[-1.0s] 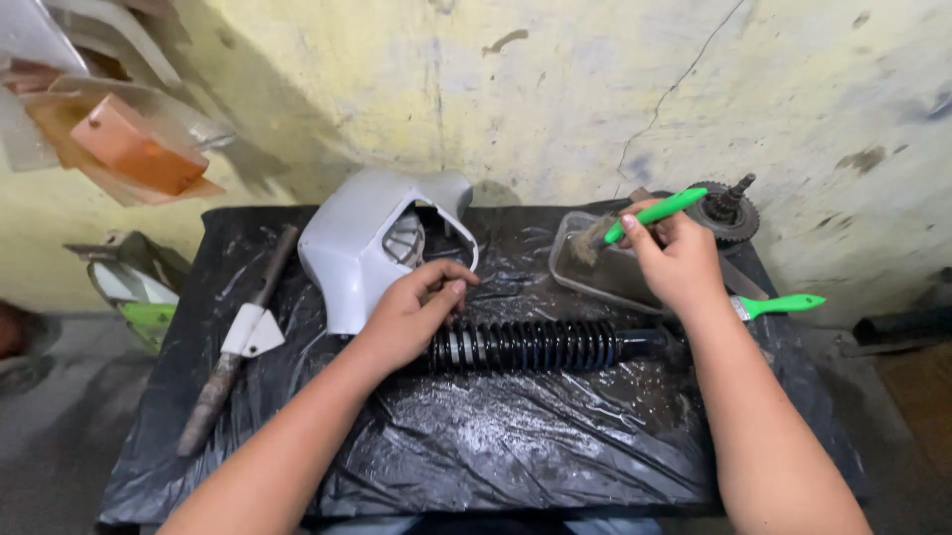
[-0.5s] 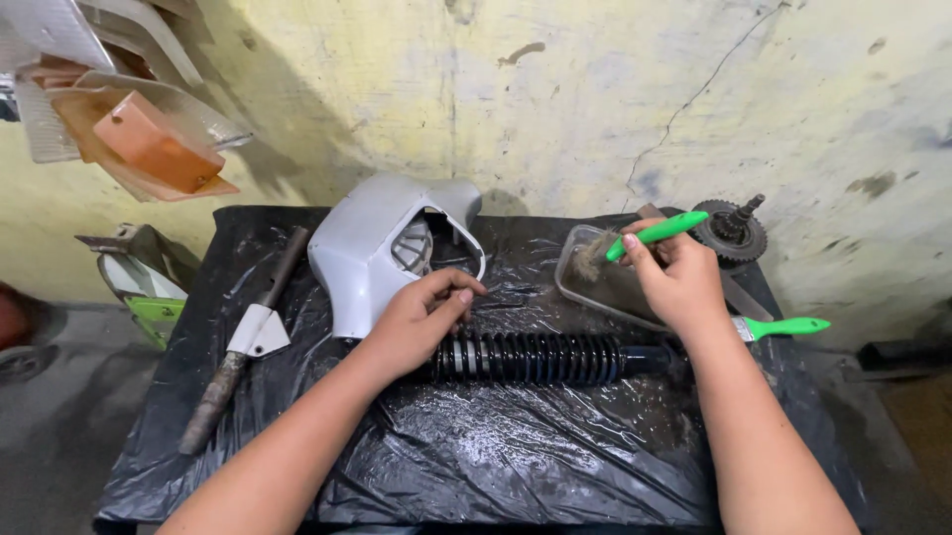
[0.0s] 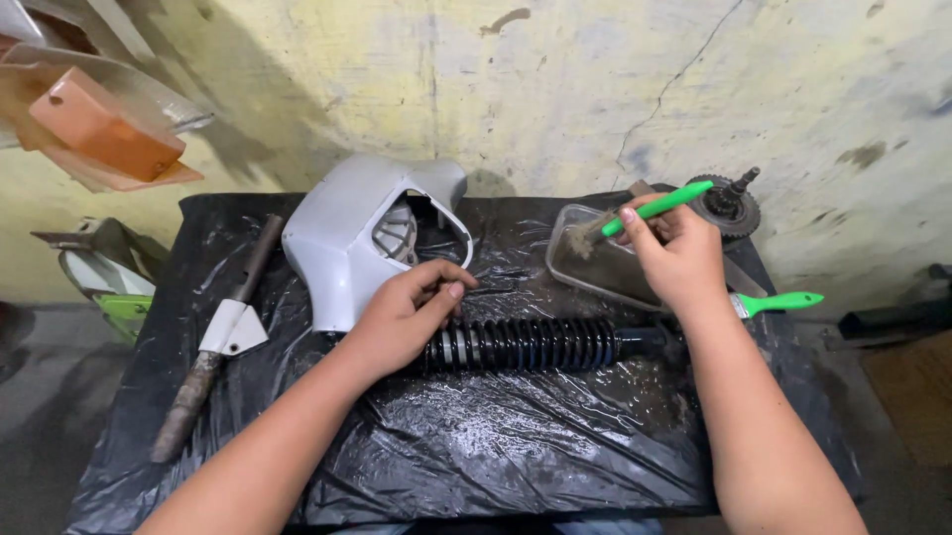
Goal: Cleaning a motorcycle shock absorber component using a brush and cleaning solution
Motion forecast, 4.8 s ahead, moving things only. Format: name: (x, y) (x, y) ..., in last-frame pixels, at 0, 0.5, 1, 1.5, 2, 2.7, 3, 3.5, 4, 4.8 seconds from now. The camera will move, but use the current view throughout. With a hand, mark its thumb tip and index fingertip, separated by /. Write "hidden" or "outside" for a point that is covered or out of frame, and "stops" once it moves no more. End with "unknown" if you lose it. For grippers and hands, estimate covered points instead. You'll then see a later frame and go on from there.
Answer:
green-handled paintbrush: (637, 217) (634, 221) (632, 223) (655, 210) (708, 193) (721, 191) (713, 200) (734, 193) (725, 202) (693, 206)
right hand: (624, 216)/(619, 211) (625, 219)/(619, 215) (628, 221)/(623, 217) (644, 206)/(635, 204) (744, 181)/(699, 203) (744, 174)/(707, 181) (728, 178)/(696, 194) (767, 167)/(723, 188) (744, 175)/(714, 195) (697, 188)/(676, 199)

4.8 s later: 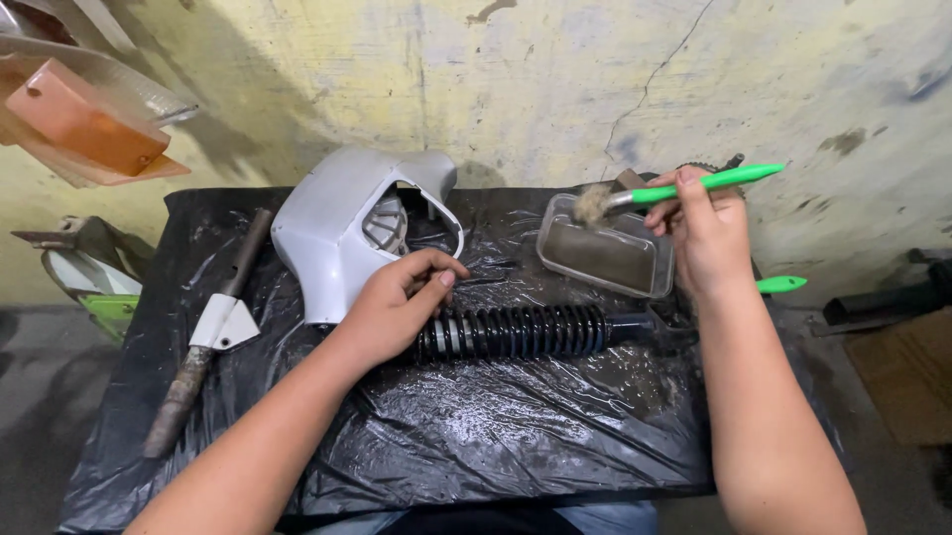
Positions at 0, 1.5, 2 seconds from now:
green-handled paintbrush: (677, 189) (567, 271) (619, 257)
left hand: (446, 276)/(462, 270) (409, 249)/(426, 240) (389, 242)/(410, 234)
right hand: (681, 171)/(661, 182) (558, 268)/(535, 273) (606, 231)/(597, 256)

